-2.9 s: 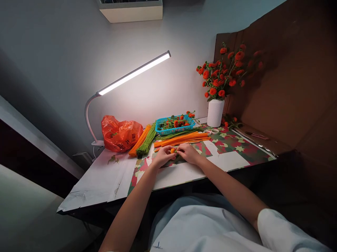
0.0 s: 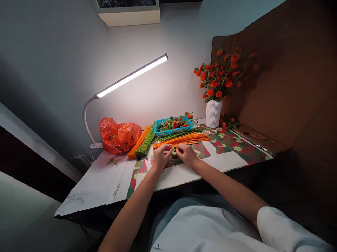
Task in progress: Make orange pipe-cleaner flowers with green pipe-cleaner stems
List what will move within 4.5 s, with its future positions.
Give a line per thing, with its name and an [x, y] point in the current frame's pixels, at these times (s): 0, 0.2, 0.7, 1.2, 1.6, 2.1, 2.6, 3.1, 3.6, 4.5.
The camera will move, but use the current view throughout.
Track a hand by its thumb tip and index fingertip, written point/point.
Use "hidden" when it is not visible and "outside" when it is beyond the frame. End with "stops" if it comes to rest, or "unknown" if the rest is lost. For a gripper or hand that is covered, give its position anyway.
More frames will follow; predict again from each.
right hand: [177, 150]/[179, 154] [177, 150]/[179, 154] [176, 149]/[179, 153] [176, 148]/[174, 149] [177, 147]/[177, 150] [177, 147]/[178, 150] [175, 149]/[176, 153] [176, 149]/[177, 153] [177, 150]/[180, 156] [176, 149]/[175, 150]

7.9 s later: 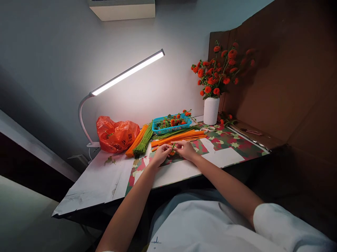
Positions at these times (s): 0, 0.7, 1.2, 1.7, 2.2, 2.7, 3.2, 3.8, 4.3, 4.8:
orange pipe-cleaner flower with green stem: [172, 153] [170, 154] [171, 149] [170, 150] [172, 152] [171, 152] [173, 150] [171, 152] [174, 145] [171, 154]
right hand: [173, 148]/[171, 146] [172, 149]/[171, 152] [174, 147]/[176, 149] [175, 149]/[175, 151] [173, 148]/[171, 146] [172, 146]/[172, 148] [175, 148]/[174, 150] [173, 146]/[175, 149] [175, 146]/[176, 149] [173, 149]/[175, 152]

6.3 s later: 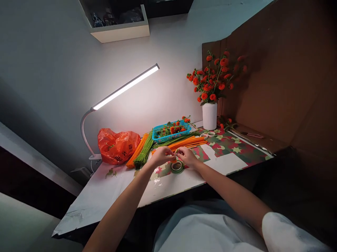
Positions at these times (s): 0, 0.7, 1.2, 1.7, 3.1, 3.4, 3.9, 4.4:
orange pipe-cleaner flower with green stem: [173, 157] [172, 164] [172, 160] [171, 163] [173, 157] [175, 161] [173, 162] [172, 166]
left hand: [176, 157]/[174, 158] [174, 159]/[173, 162] [176, 156]/[173, 159] [175, 160]/[172, 162] [177, 156]/[176, 158] [175, 154]/[176, 159] [176, 159]/[174, 160] [173, 161]/[173, 164]

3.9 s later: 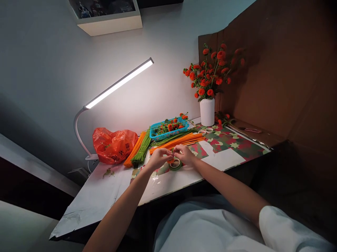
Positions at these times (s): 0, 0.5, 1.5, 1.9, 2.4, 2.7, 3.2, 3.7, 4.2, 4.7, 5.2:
left hand: [174, 157]/[172, 158] [170, 159]/[171, 162] [175, 155]/[172, 158] [172, 148]/[173, 154] [173, 158]/[173, 162] [174, 152]/[174, 158] [174, 156]/[175, 162] [176, 153]/[175, 159] [177, 153]/[176, 156] [173, 155]/[174, 161] [172, 154]/[173, 160]

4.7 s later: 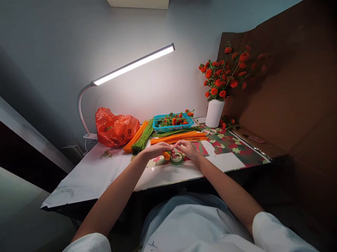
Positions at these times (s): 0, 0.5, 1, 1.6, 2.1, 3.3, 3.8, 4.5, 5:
orange pipe-cleaner flower with green stem: [167, 155] [166, 154] [165, 154] [163, 156] [164, 158] hidden [162, 139] [174, 143] [175, 143]
roll of green floral tape: [176, 158] [176, 158] [176, 158] [176, 158] [176, 158] [175, 160] [180, 151] hidden hidden
left hand: [176, 148]/[175, 155] [174, 147]/[174, 154] [175, 147]/[173, 153] [174, 150]/[171, 155] [175, 150]/[172, 155] [162, 124]/[162, 128] [161, 132]/[164, 135] [166, 136]/[169, 138] [172, 144]/[172, 144]
right hand: [174, 145]/[175, 148] [174, 146]/[174, 147] [174, 146]/[174, 147] [174, 148]/[173, 148] [174, 148]/[172, 148] [171, 157]/[169, 146] [177, 138]/[177, 136] [170, 147]/[171, 140] [175, 146]/[172, 141]

